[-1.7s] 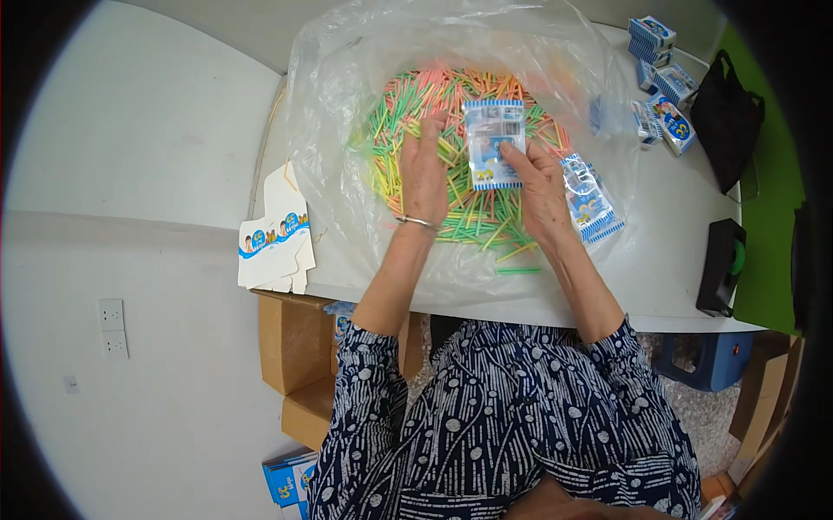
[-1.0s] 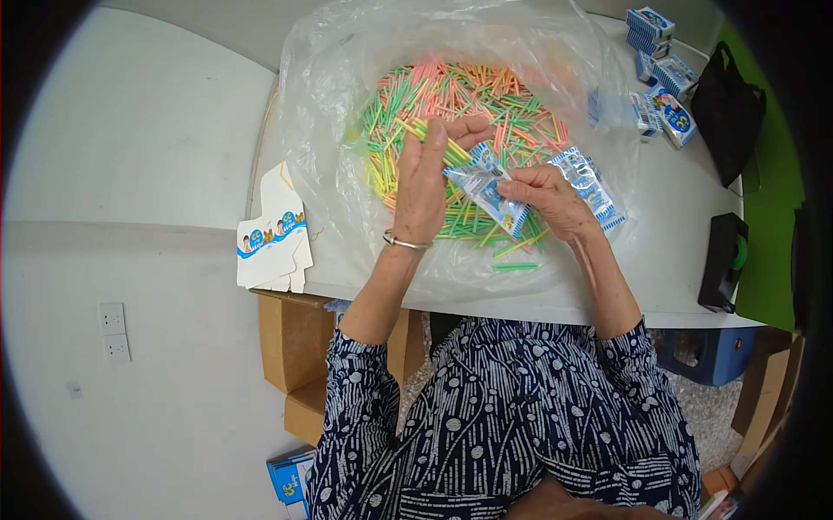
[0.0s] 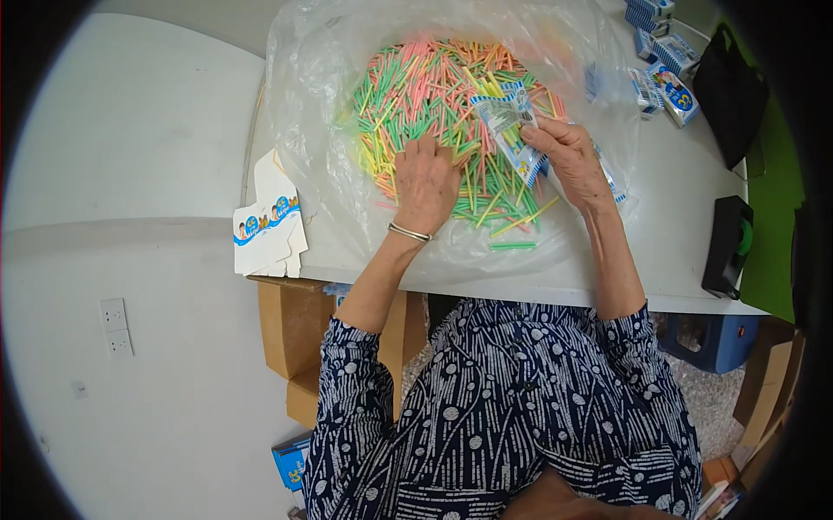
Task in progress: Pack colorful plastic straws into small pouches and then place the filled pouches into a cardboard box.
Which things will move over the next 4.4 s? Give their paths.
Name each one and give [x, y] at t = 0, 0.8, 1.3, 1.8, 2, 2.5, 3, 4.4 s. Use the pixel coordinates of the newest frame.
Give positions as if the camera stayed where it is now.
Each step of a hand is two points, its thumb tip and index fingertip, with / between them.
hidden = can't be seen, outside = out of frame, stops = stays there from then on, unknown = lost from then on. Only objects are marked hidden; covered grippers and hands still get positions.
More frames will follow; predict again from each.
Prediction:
blue and white pouch: [512, 131] [490, 166] [480, 166] [480, 165] [471, 162] [473, 158] [472, 159] [455, 171]
bunch of yellow and green straws: [496, 104] [486, 165] [483, 174] [481, 173] [474, 170] [476, 165] [475, 166] [460, 177]
few yellow straws: [449, 159] [436, 137] [448, 127] [460, 107] [451, 113] [438, 109] [437, 117] hidden
left hand: [455, 166]/[445, 164] [416, 140]/[401, 142] [437, 135]/[443, 122] [464, 116]/[472, 97] [453, 106]/[454, 91] [421, 88]/[425, 90] [422, 103]/[429, 100] [455, 179]/[451, 151]
right hand: [525, 134]/[515, 137] [502, 162]/[512, 173] [498, 164]/[488, 170] [495, 158]/[477, 159] [490, 158]/[474, 154] [496, 154]/[477, 155] [496, 154]/[476, 157] [471, 181]/[465, 181]

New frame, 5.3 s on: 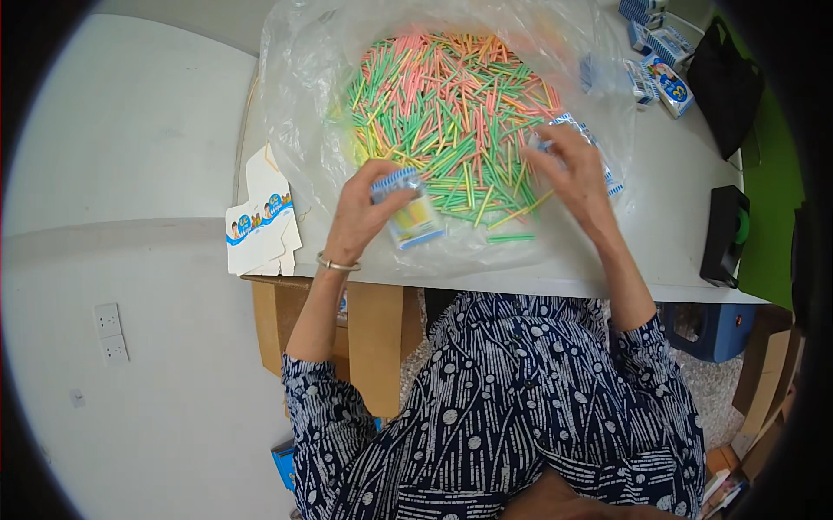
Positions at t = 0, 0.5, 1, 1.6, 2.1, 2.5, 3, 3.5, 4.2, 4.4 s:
blue and white pouch: [579, 153] [566, 156] [518, 158] [505, 183] [508, 180] [559, 124] [551, 119] [519, 88] [503, 89] [495, 87]
bunch of pink and green straws: hidden hidden hidden hidden hidden hidden [449, 105] [458, 89] [462, 94] [455, 92]
left hand: [410, 192]/[401, 172] [492, 154]/[482, 125] [508, 141]/[506, 142] [484, 154]/[480, 148] [484, 162]/[483, 154] [485, 141]/[452, 129] [475, 121]/[460, 115] [455, 67]/[479, 72] [479, 93]/[482, 89] [463, 86]/[475, 83]
right hand: [526, 162]/[530, 145] [572, 147]/[578, 138] [535, 156]/[540, 137] [516, 176]/[522, 174] [518, 175]/[526, 181] [577, 121]/[570, 135] [569, 118]/[562, 132] [520, 98]/[501, 92] [508, 94]/[493, 87] [506, 92]/[492, 86]

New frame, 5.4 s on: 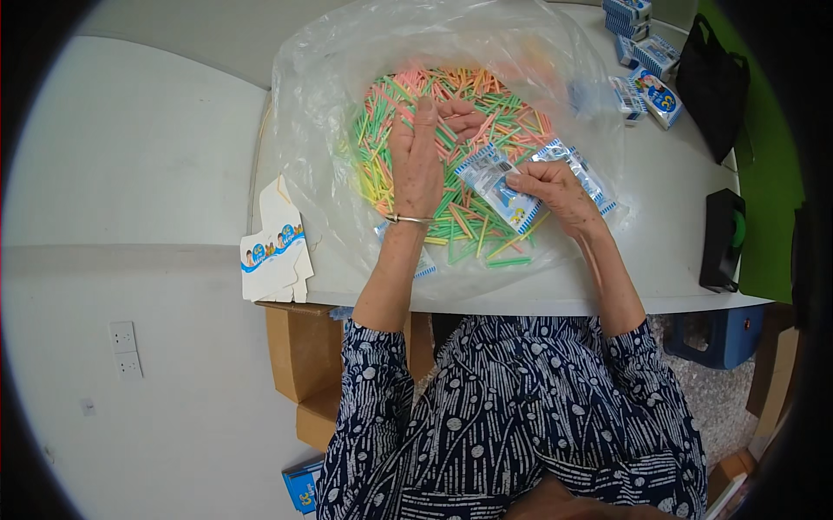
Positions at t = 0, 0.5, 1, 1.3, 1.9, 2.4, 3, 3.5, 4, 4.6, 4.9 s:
blue and white pouch: [498, 188] [502, 201] [500, 208] [502, 210] [498, 202] [481, 183] [487, 189] [512, 166] [500, 177] [489, 195] [491, 196]
bunch of pink and green straws: [427, 120] [449, 139] [446, 147] [451, 153] [457, 159] [481, 186] [487, 194] [511, 172] [501, 186] [491, 203] [493, 204]
left hand: [425, 97]/[455, 107] [448, 115]/[486, 123] [444, 125]/[481, 129] [458, 139]/[484, 141] [469, 166]/[480, 150] [478, 192]/[454, 143] [485, 186]/[476, 141] [453, 233]/[465, 218] [441, 185]/[445, 160] [473, 154]/[467, 137] [439, 132]/[436, 111]
right hand: [510, 181]/[508, 193] [509, 191]/[504, 200] [510, 200]/[503, 208] [509, 198]/[504, 208] [510, 193]/[499, 196] [502, 181]/[487, 173] [493, 203]/[485, 203] [515, 174]/[504, 178] [506, 181]/[497, 192] [497, 206]/[493, 215] [497, 207]/[493, 214]

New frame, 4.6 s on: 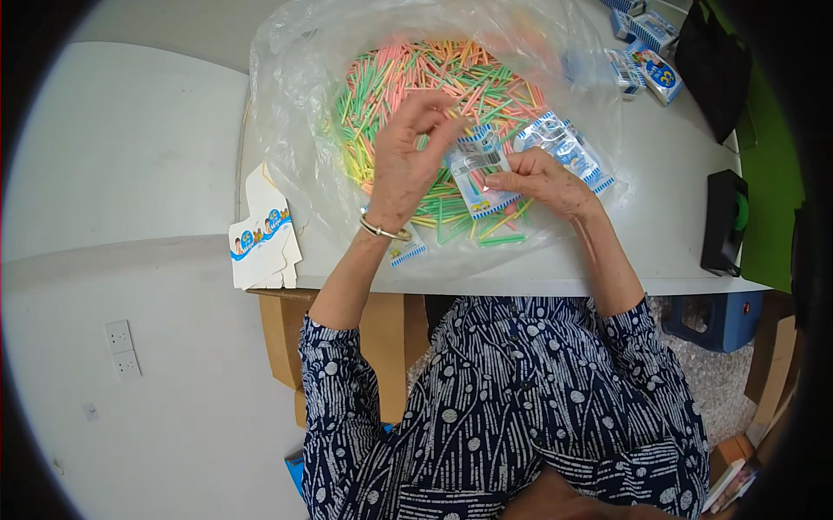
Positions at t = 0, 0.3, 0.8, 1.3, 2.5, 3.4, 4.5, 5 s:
blue and white pouch: [480, 170] [482, 170] [483, 176] [456, 214] [381, 234] stops
blue and white pouch: [565, 152] [565, 152] [565, 152] [565, 152] [520, 155] [499, 294] [499, 110] [492, 103]
bunch of pink and green straws: [483, 179] [485, 180] [485, 186] [456, 225] hidden [383, 238] stops
bunch of green and yellow straws: hidden hidden hidden hidden hidden [459, 191] [446, 119] [452, 120]
left hand: [462, 127]/[455, 109] [425, 105]/[421, 83] [477, 169]/[481, 132] [446, 193]/[452, 163] [501, 146]/[497, 142] [484, 226]/[475, 176] [445, 99]/[463, 106] [465, 111]/[470, 108]
right hand: [489, 182]/[485, 191] [489, 182]/[485, 190] [484, 182]/[518, 195] [453, 223]/[461, 221] [524, 155]/[526, 136] [509, 291]/[508, 281] [501, 112]/[483, 108] [495, 106]/[480, 101]

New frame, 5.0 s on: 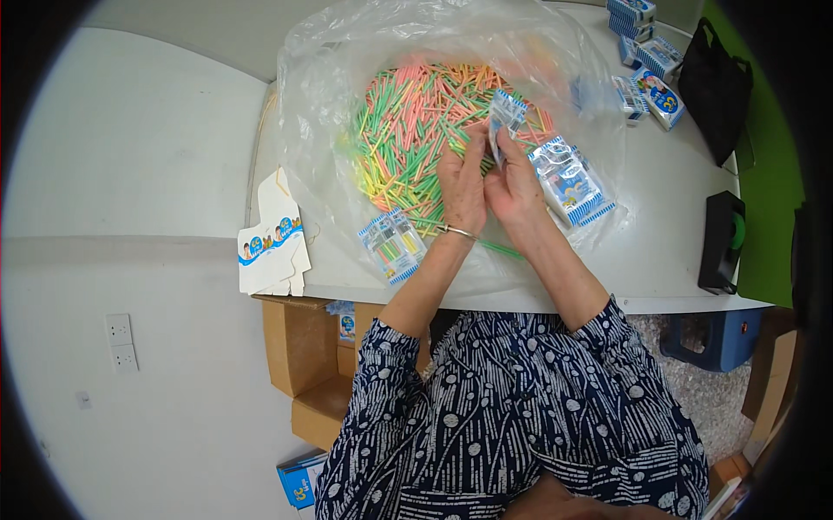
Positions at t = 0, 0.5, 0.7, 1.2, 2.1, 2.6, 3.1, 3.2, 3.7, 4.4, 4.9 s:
blue and white pouch: [504, 126] [485, 181] [487, 197] [491, 202] [489, 192] [526, 156] [511, 178] [508, 187] [497, 205] [398, 246] [396, 244]
blue and white pouch: [570, 181] [570, 181] [570, 181] [570, 181] [570, 181] [570, 181] [570, 181] [570, 181] [570, 181] [563, 182] [559, 166]
bunch of green and yellow straws: [465, 140] [402, 119] [412, 127] [444, 148] [490, 202] [527, 167] [514, 186] [512, 194] [501, 214] [402, 250] [395, 244]
green straw: [500, 247] [500, 247] [500, 247] [500, 247] [500, 247] [506, 250] [450, 155] [433, 132] [481, 160] hidden hidden
left hand: [478, 132]/[482, 130] [397, 100]/[424, 101] [412, 105]/[443, 109] [453, 141]/[484, 139] [471, 185]/[467, 146] [497, 248]/[503, 235] [449, 190]/[456, 163] [442, 156]/[441, 125] [477, 167]/[475, 147] [386, 223]/[379, 209] [498, 182]/[488, 154]
right hand: [506, 128]/[491, 123] [497, 177]/[489, 182] [497, 194]/[485, 198] [498, 202]/[486, 204] [500, 180]/[482, 173] [529, 162]/[518, 164] [515, 179]/[511, 191] [513, 188]/[507, 198] [498, 211]/[497, 221] [566, 174]/[578, 157] [578, 161]/[583, 148]

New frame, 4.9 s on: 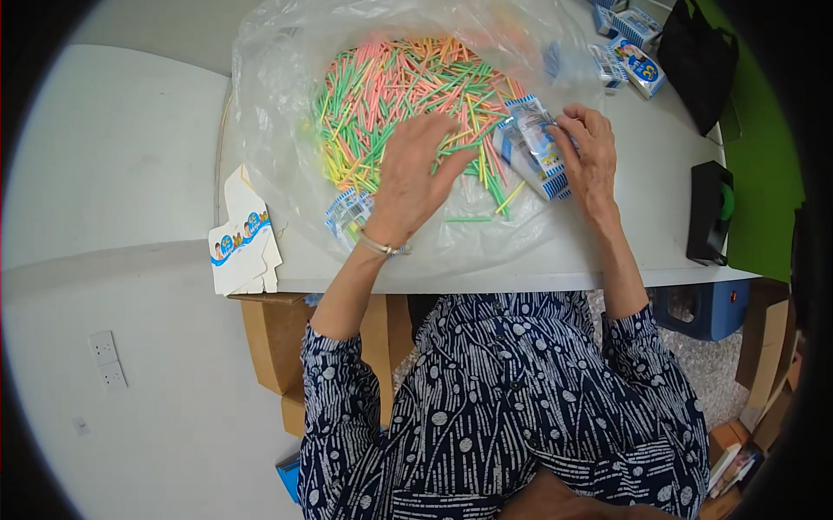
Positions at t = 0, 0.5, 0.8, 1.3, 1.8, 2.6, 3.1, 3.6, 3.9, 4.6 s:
blue and white pouch: [536, 138] [492, 175] [490, 191] [460, 227] [459, 224] [435, 40] [444, 55] [480, 112] [478, 128] [467, 157]
bunch of mostly green straws: hidden hidden hidden hidden [383, 116] [454, 132] [435, 133] [404, 100] [404, 102] [396, 99]
left hand: [471, 158]/[458, 128] [479, 161]/[476, 149] [467, 172]/[465, 166] [416, 166]/[401, 129] [412, 125]/[395, 109] [460, 121]/[477, 138] [455, 121]/[467, 133] [420, 95]/[428, 101] [414, 99]/[413, 103] [401, 74]/[434, 87]
right hand: [555, 132]/[561, 119] [506, 173]/[504, 165] [500, 182]/[503, 186] [474, 214]/[497, 216] [470, 215]/[494, 216] [450, 53]/[431, 58] [455, 65]/[442, 70] [494, 110]/[490, 120] [493, 126]/[490, 139] [482, 156]/[483, 170]

